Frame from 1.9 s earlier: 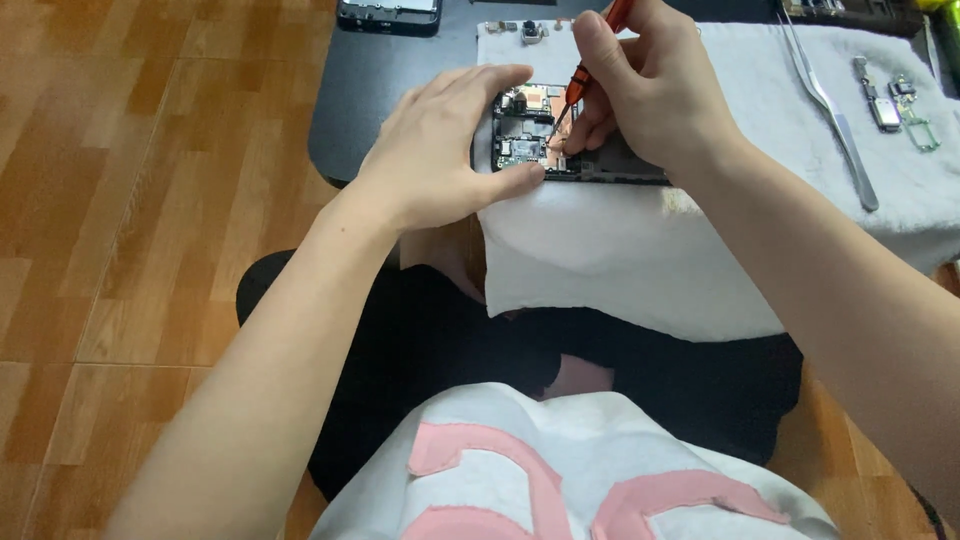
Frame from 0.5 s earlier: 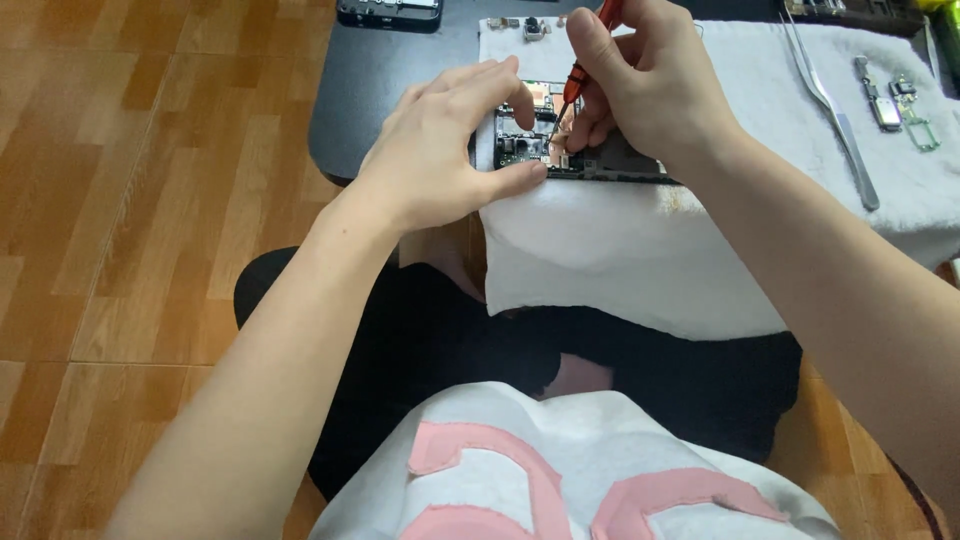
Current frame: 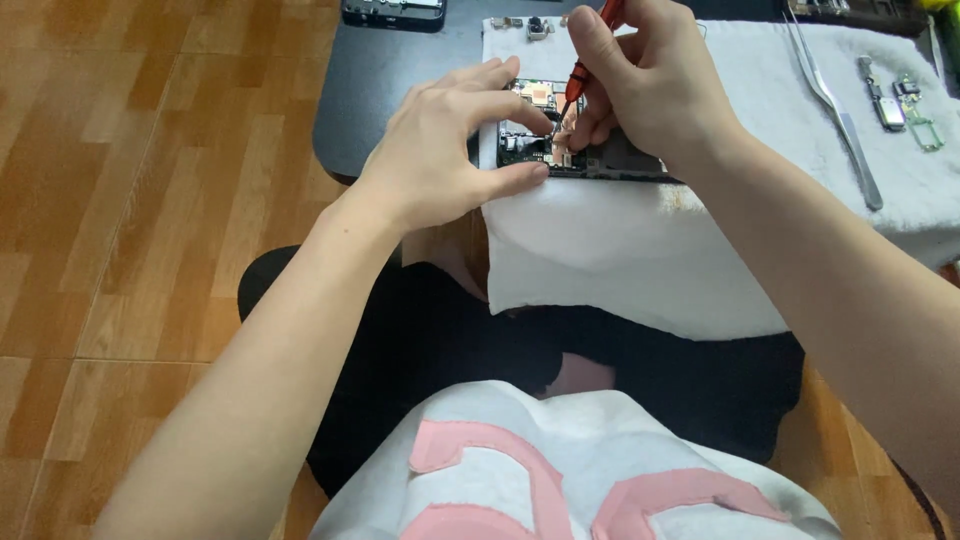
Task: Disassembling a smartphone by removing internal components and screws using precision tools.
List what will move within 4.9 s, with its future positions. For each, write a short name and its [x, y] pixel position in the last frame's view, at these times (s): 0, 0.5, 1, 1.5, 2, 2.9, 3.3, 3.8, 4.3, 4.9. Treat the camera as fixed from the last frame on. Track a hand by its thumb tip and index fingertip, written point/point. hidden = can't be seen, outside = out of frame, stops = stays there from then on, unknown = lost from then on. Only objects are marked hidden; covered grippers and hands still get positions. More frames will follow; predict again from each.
left hand: [540, 176]/[546, 136] [542, 173]/[548, 139] [540, 173]/[548, 139] [540, 172]/[547, 142] [541, 171]/[545, 142] [542, 175]/[545, 136] [543, 176]/[546, 142] [541, 174]/[543, 142] [538, 176]/[535, 117] [540, 174]/[536, 140]
right hand: [572, 17]/[584, 46] [575, 17]/[577, 40] [577, 12]/[584, 39] [565, 13]/[581, 45] [567, 12]/[578, 35] [568, 17]/[569, 26] [566, 16]/[577, 25] [568, 14]/[582, 39] stops

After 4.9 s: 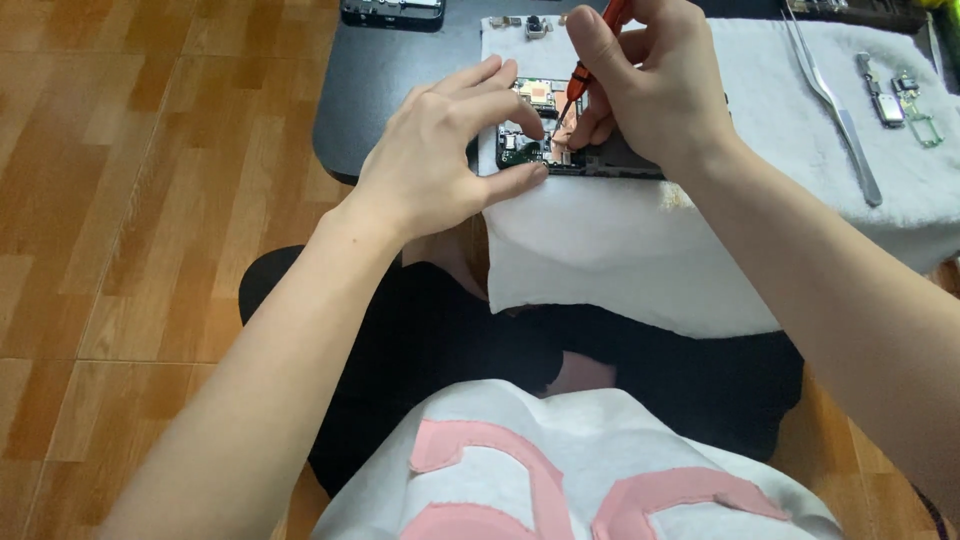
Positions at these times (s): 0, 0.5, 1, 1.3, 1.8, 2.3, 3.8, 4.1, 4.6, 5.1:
red precision screwdriver: [597, 50] [597, 49] [596, 51] [588, 41] [576, 23] outside [587, 10] stops
left hand: [539, 173]/[535, 140] [539, 174]/[534, 144] [540, 173]/[537, 144] [539, 175]/[535, 149] [530, 156]/[528, 151] [537, 157]/[536, 90] stops
right hand: [573, 19]/[575, 35] [574, 17]/[572, 36] [571, 21]/[573, 40] [559, 33]/[574, 36] [556, 58]/outside [602, 4]/outside [569, 59]/outside [558, 59]/outside [579, 49]/outside [573, 65]/outside

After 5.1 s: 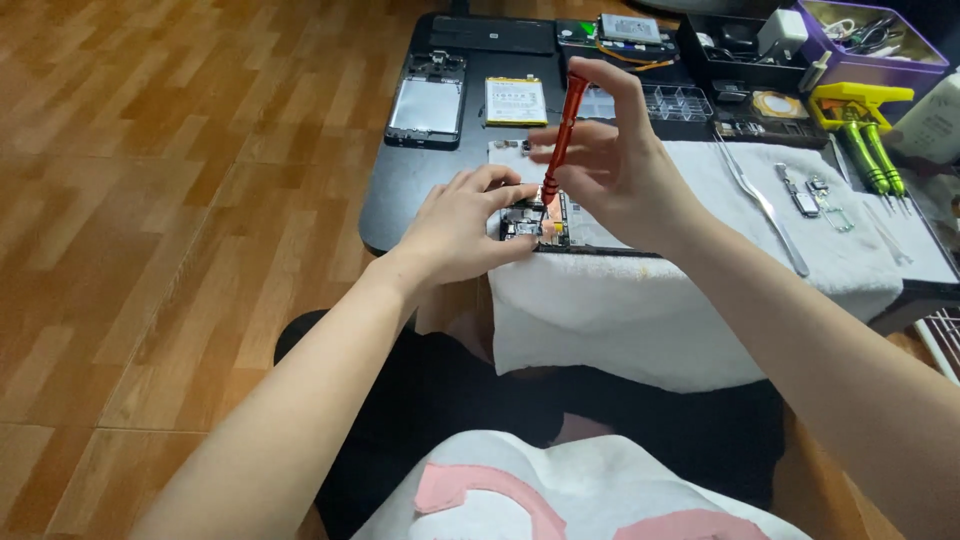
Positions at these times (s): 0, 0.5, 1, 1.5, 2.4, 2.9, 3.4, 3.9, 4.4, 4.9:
right hand: [557, 174]/[570, 73] [537, 184]/[564, 73] [531, 185]/[563, 76] [541, 171]/[560, 73] [537, 176]/[569, 85] [534, 173]/[572, 94] [553, 175]/[561, 89] [527, 174]/[568, 88] [532, 179]/[556, 96] [543, 158]/[598, 97]

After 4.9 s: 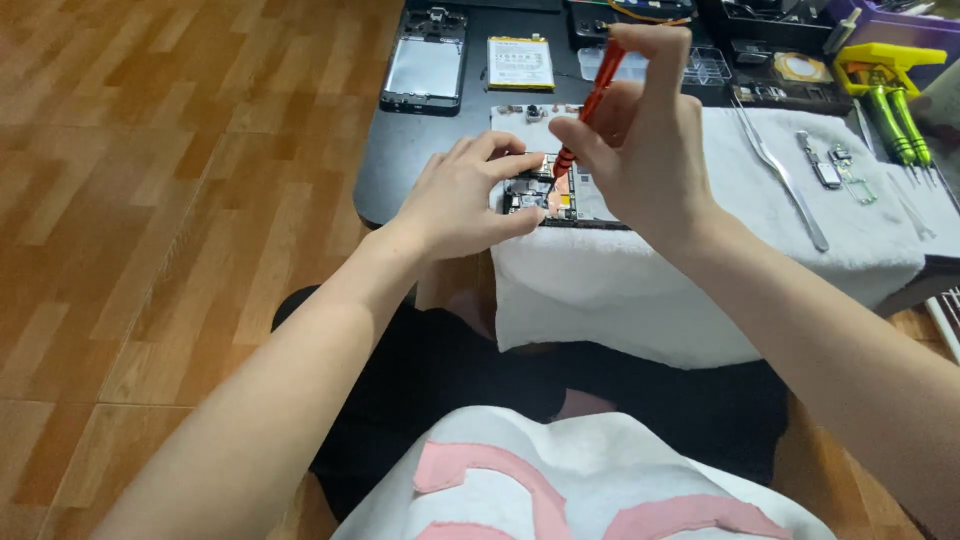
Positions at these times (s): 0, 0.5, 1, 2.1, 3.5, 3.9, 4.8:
red precision screwdriver: [590, 108] [561, 109] [569, 110] [565, 109] [741, 111] [723, 159] [724, 169]
left hand: [541, 213]/[542, 158] [541, 214]/[539, 163] [540, 211]/[541, 159] [545, 213]/[541, 157] [535, 223]/[546, 201] [536, 222]/[544, 206] [535, 230]/[522, 137]
right hand: [550, 120]/[613, 49] [558, 145]/[565, 44] [543, 140]/[585, 49] [555, 150]/[570, 47] [722, 114]/[747, 41] [702, 161]/[708, 110] [554, 215]/[569, 167]

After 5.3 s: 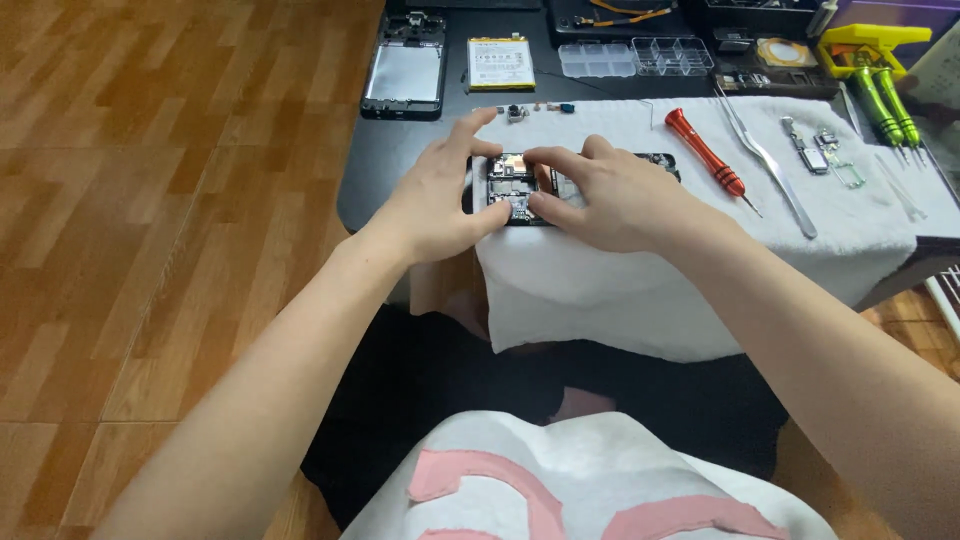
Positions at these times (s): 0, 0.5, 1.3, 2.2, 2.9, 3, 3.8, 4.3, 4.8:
small green circuit board: [838, 158] [838, 158] [838, 158] [711, 176] [665, 195] stops
left hand: [504, 210]/[495, 115] [522, 205]/[526, 135] [667, 224]/[656, 135] [666, 203]/[653, 142] [635, 199]/[652, 174] [644, 198]/[655, 172] [655, 195]/[668, 166] [657, 194]/[664, 170] [653, 201]/[666, 179]
right hand: [528, 193]/[534, 152] [544, 191]/[550, 127] [846, 207]/[847, 171] [713, 214]/[717, 187] [670, 222]/[673, 196] [671, 224]/[676, 198] [674, 227]/[675, 197] [679, 228]/[677, 199] [690, 228]/[690, 221]

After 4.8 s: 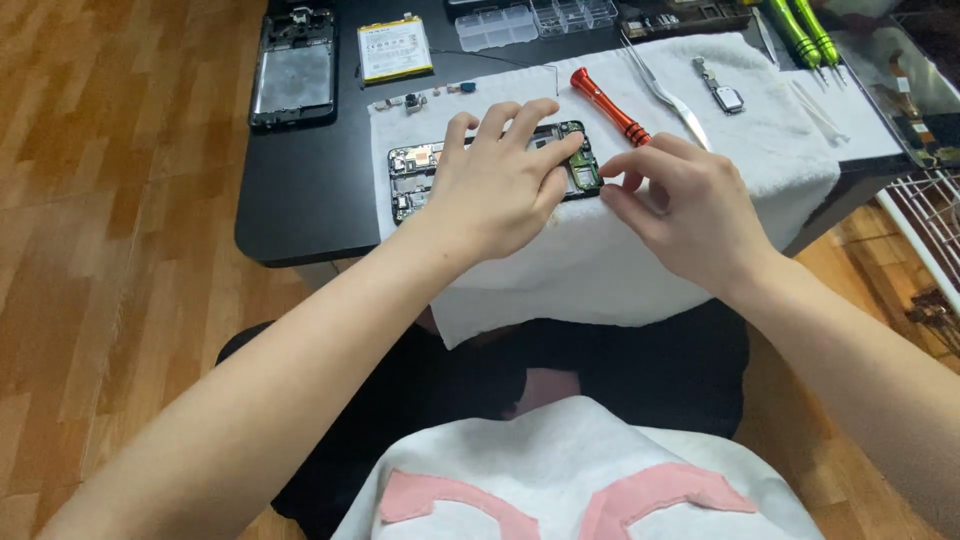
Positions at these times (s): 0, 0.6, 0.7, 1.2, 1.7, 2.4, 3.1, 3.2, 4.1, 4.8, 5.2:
left hand: [562, 167]/[577, 141] [555, 211]/[590, 183] [558, 207]/[588, 186] [559, 211]/[582, 185] [573, 204]/[580, 195] [570, 186]/[576, 169] [584, 228]/[576, 192] [583, 231]/[576, 195] [607, 181]/[571, 171] [590, 160]/[584, 135] [486, 94]/[486, 63]
right hand: [605, 190]/[604, 182] [611, 189]/[604, 184] [611, 191]/[600, 184] [592, 146]/[579, 124] [604, 138]/[577, 130] [623, 152]/[576, 137] [618, 148]/[579, 143] [620, 142]/[583, 138] [623, 136]/[581, 107] outside outside

